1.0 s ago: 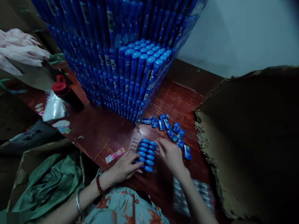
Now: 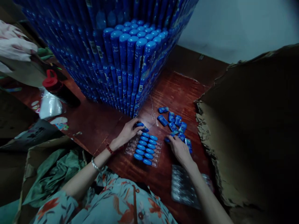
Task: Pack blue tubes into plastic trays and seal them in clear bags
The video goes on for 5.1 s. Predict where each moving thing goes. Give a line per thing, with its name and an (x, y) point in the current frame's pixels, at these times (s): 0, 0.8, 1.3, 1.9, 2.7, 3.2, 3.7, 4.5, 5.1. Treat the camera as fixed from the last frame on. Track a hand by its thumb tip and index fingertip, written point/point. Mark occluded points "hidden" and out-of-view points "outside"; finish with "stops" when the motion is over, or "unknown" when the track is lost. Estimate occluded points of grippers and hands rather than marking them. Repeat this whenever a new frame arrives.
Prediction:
small blue tube: (142, 127) (136, 133) (132, 137) stops
small blue tube: (167, 140) (160, 141) (157, 143) stops
small blue tube: (162, 121) (162, 121) (162, 121) (164, 120) (132, 142) (131, 142) stops
small blue tube: hidden (172, 127) (172, 127) (177, 134) (158, 149) (157, 148) stops
small blue tube: (163, 110) (163, 110) (163, 110) (163, 110) (163, 110) (163, 110) (163, 110) (163, 112) (120, 142)
small blue tube: hidden hidden hidden hidden hidden hidden hidden (173, 138) (156, 153)
left hand: (144, 126)/(142, 125) (131, 132)/(138, 130) (142, 130)/(146, 125) (159, 121)/(163, 120) (126, 143)/(133, 139) (127, 146)/(137, 143) (127, 144)/(136, 142) (159, 114)/(162, 112) (114, 141)/(118, 137)
right hand: (171, 141)/(166, 136) (163, 144)/(161, 140) (172, 134)/(169, 132) (173, 136)/(176, 133) (160, 151)/(157, 146) (159, 152)/(154, 143) (164, 146)/(160, 137) (173, 141)/(170, 137) (159, 155)/(155, 150)

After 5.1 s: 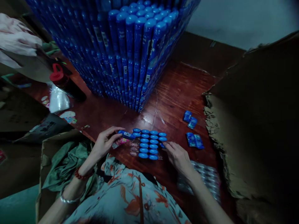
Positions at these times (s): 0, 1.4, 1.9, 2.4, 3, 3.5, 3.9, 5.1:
small blue tube: (127, 134) (136, 137) stops
small blue tube: (191, 139) (186, 137) (171, 138) (164, 133) (156, 126) (122, 134) (134, 156) (134, 140)
small blue tube: (199, 141) (194, 138) (179, 139) (199, 143) (161, 151) (161, 149) stops
small blue tube: (192, 123) (192, 123) (192, 123) (192, 123) (192, 123) (192, 123) (192, 123) (188, 131)
left hand: (121, 133)/(124, 130) (129, 140)/(139, 136) (162, 150)/(167, 147) unknown
right hand: (165, 147)/(161, 143) (182, 139)/(190, 131) (181, 145)/(177, 134) (198, 142)/(203, 137) (171, 159)/(162, 149) (161, 154)/(156, 150) (141, 163)/(138, 153) unknown

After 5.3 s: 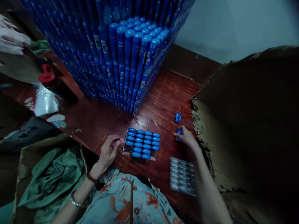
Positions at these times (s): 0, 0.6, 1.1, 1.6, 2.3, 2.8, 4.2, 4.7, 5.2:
clear plastic tray holding blue tubes: (142, 145) (142, 145) (142, 145) (142, 145) (143, 143) (142, 144) hidden (185, 120) (175, 109)
small blue tube: (132, 130) (132, 130) (132, 130) (132, 130) (134, 129) (133, 129) hidden (171, 108) (168, 99)
small blue tube: (156, 135) (156, 135) (156, 135) (156, 135) (156, 137) (155, 136) hidden (196, 111) (187, 106)
small blue tube: (179, 134) (176, 128) (162, 156) (159, 155) (154, 154) (154, 152) hidden hidden hidden
small blue tube: (178, 118) (170, 122) (163, 119) (119, 139) hidden hidden hidden hidden hidden
left hand: (121, 140)/(122, 137) (173, 124)/(175, 114) (165, 119)/(167, 119) (119, 138)/(118, 133) (125, 150)/(133, 147) (122, 147)/(128, 148) unknown
right hand: (174, 133)/(178, 130) (175, 125)/(174, 119) (168, 159)/(166, 155) (157, 155)/(152, 154) (163, 158)/(159, 150) (159, 157)/(156, 148) unknown

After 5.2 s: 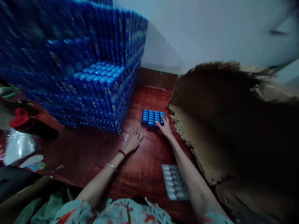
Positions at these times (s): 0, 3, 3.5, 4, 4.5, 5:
empty clear plastic tray: hidden (117, 164) (118, 165) (116, 164) (116, 165) (111, 183)
large torn cardboard box: (236, 134) (263, 127) (248, 122) outside (210, 157) (210, 157)
left hand: (142, 138)/(141, 131) (109, 162)/(105, 160) (109, 163)/(104, 160) (109, 163)/(104, 158) (105, 167)/(101, 156) (90, 180)/(94, 172)
right hand: (156, 120)/(162, 114) (215, 141)/(262, 142) (279, 164)/outside outside (175, 182)/(181, 167) (150, 188)/(156, 179)

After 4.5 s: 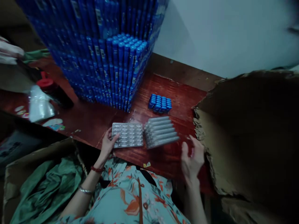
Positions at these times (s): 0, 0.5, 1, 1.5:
stack of clear plastic trays: (161, 132) (161, 132) (162, 123) (148, 116)
empty clear plastic tray: (128, 135) (125, 145) (140, 139) (132, 130)
left hand: (120, 133)/(114, 127) (110, 139)/(110, 136) (132, 132)/(132, 127) (126, 136)/(137, 131)
right hand: (182, 144)/(189, 133) (163, 144)/(172, 133) (167, 118)/(166, 110) (153, 113)/(153, 105)

